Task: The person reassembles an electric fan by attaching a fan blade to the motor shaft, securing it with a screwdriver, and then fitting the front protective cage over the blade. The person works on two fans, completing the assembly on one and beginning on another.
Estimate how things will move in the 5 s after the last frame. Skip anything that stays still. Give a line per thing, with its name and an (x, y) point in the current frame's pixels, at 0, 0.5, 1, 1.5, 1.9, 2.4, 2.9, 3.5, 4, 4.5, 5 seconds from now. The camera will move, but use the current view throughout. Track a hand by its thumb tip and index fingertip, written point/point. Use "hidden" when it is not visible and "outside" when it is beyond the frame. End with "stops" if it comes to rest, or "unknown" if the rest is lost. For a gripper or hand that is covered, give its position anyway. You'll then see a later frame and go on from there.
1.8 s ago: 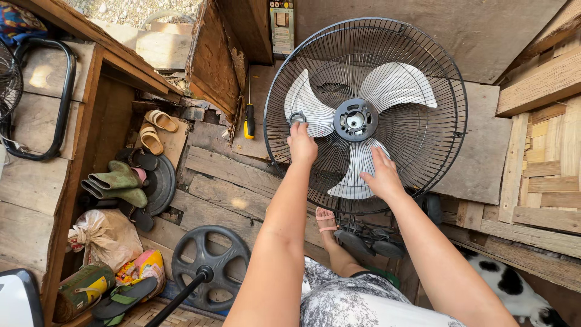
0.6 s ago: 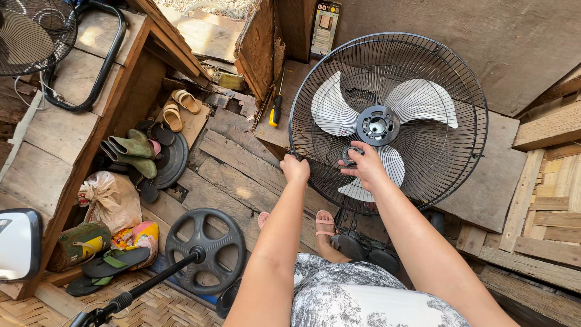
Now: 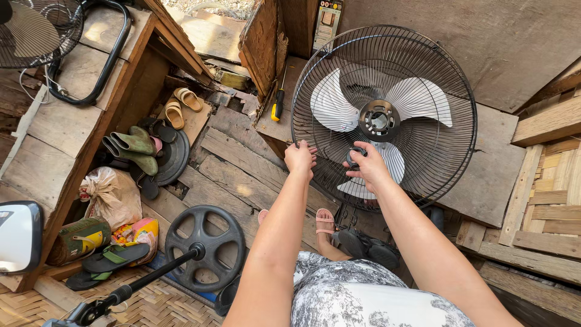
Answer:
black wire rear fan guard: (379, 119) (360, 99) (219, 114) (83, 196) (44, 259) (49, 318) (72, 298) outside outside outside outside
black plastic lock nut: (356, 157) (346, 151) (238, 169) (126, 228) (87, 269) outside outside (6, 310) (71, 298) (78, 302) (77, 297)
left hand: (304, 140)/(309, 144) (274, 148)/(281, 145) (173, 204)/(179, 195) (83, 298)/(86, 287) outside outside outside outside outside outside outside
right hand: (352, 151)/(354, 144) (343, 139)/(343, 137) (223, 161)/(222, 160) (112, 234)/(108, 231) (82, 283)/(67, 279) outside outside (15, 315)/outside (85, 301)/(50, 316) (90, 302)/(60, 322) (88, 295)/(64, 316)

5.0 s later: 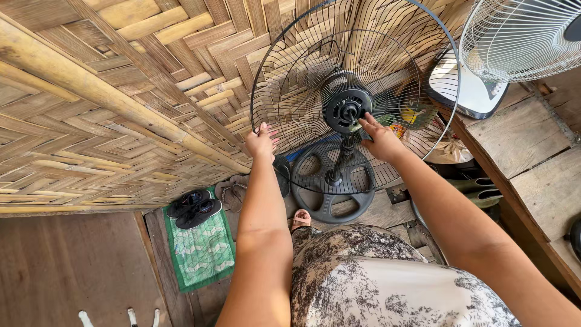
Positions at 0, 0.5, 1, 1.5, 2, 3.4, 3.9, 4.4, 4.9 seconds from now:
black plastic lock nut: (367, 135) (368, 134) (369, 128) (357, 119) (361, 123) (350, 111) (348, 111) (352, 110) (353, 110)
right hand: (362, 144)/(360, 119) (369, 145)/(361, 123) (369, 119)/(367, 113) (367, 111)/(359, 105) (368, 118)/(369, 116) (349, 127)/(356, 103) (345, 126)/(351, 100) (341, 115)/(363, 105) (342, 113)/(363, 108)

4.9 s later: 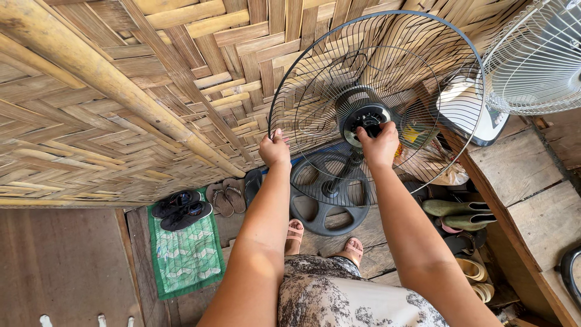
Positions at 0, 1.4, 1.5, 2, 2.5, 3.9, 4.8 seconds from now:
right hand: (358, 129)/(381, 126) (373, 117)/(371, 128) (371, 119)/(374, 128) (358, 134)/(377, 121) (371, 119)/(374, 133) (355, 136)/(375, 117) (359, 131)/(382, 125)

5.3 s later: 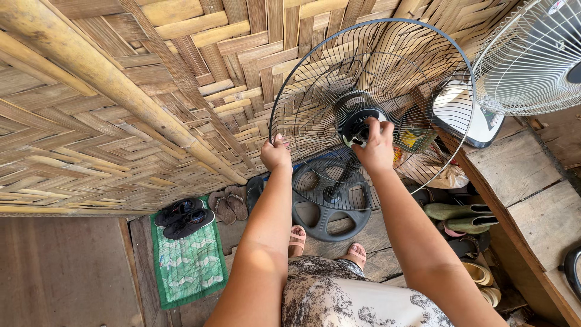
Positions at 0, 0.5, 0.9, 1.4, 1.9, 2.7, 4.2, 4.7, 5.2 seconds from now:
right hand: (354, 148)/(371, 119) (358, 149)/(384, 130) (354, 144)/(373, 122) (376, 121)/(372, 141) (365, 122)/(369, 133) (377, 133)/(362, 142) (371, 123)/(373, 136) (361, 123)/(380, 134) (373, 119)/(372, 139)

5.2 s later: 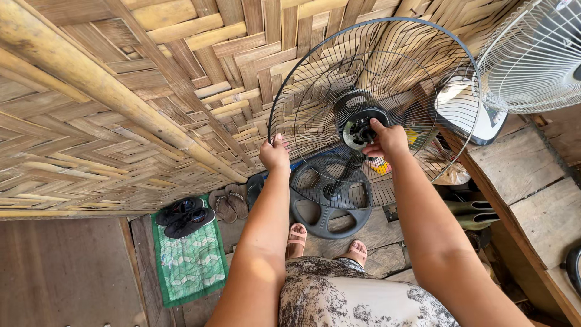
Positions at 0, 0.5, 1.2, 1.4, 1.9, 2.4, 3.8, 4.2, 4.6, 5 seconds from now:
left hand: (278, 135)/(281, 137) (279, 136)/(282, 137) (292, 98)/(283, 89) (289, 94)/(286, 90) (286, 93)/(281, 88) (287, 94)/(283, 91) (285, 94)/(285, 92) (286, 95)/(284, 96) (286, 92)/(285, 89) (287, 93)/(289, 89)
right hand: (374, 118)/(373, 138) (379, 152)/(385, 153) (364, 149)/(385, 144) (362, 148)/(385, 132) (366, 121)/(374, 139) (359, 127)/(380, 122) (361, 125)/(381, 133) (379, 132)/(369, 142) (382, 128)/(381, 137) (354, 130)/(376, 135)

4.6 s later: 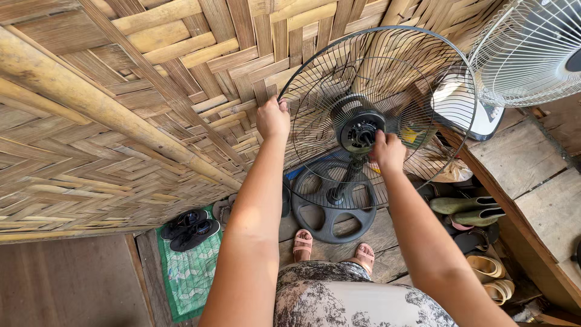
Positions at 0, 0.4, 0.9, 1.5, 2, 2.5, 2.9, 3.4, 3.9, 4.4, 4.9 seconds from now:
black wire rear fan guard: (362, 130) (363, 130) (361, 129) (362, 130) (363, 130) (366, 134) (372, 149) (369, 147) (360, 131) stops
black plastic lock nut: (364, 135) (362, 133) (362, 132) (364, 133) (364, 136) (368, 140) (373, 156) (381, 152) (381, 152) (381, 152) hidden
left hand: (282, 101)/(281, 98) (283, 102)/(285, 98) (282, 103)/(286, 100) (282, 103)/(286, 99) (281, 104)/(288, 98) (286, 108)/(287, 102) (285, 127)/(292, 115) (286, 136)/(278, 118) (363, 207)/(368, 188) outside outside
right hand: (380, 131)/(380, 139) (352, 134)/(374, 138) (354, 130)/(370, 141) (354, 130)/(373, 140) (359, 145)/(377, 152) (368, 141)/(369, 157) (372, 156)/(371, 170) (380, 175)/(374, 188) (442, 246)/(428, 250) outside outside

